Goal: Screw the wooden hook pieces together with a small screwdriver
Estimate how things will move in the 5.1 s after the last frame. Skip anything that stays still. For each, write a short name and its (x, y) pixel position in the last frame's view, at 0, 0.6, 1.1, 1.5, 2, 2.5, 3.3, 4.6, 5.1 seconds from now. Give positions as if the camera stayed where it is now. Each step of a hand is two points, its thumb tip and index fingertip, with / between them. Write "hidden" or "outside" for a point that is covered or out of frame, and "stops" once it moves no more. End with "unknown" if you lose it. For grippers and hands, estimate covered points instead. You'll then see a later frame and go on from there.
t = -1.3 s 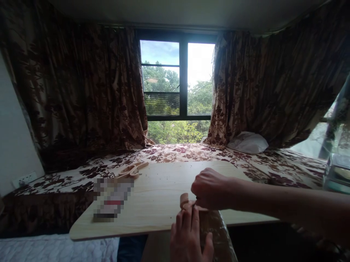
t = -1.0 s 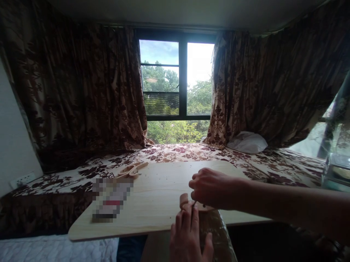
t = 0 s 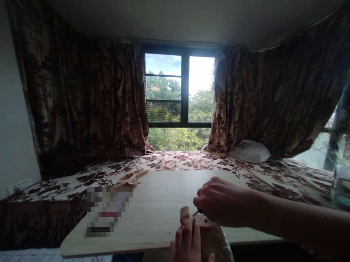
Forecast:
small black-handled screwdriver: (199, 211) (199, 215) (198, 217) (197, 219) (198, 217) (198, 216) hidden (196, 219) (198, 219)
right hand: (210, 209)/(209, 211) (207, 212)/(208, 215) (201, 219)/(207, 225) (203, 217)/(206, 219) (204, 214)/(208, 218) (205, 214)/(208, 217) (201, 216)/(206, 222) (203, 215)/(207, 222) (202, 219)/(205, 224)

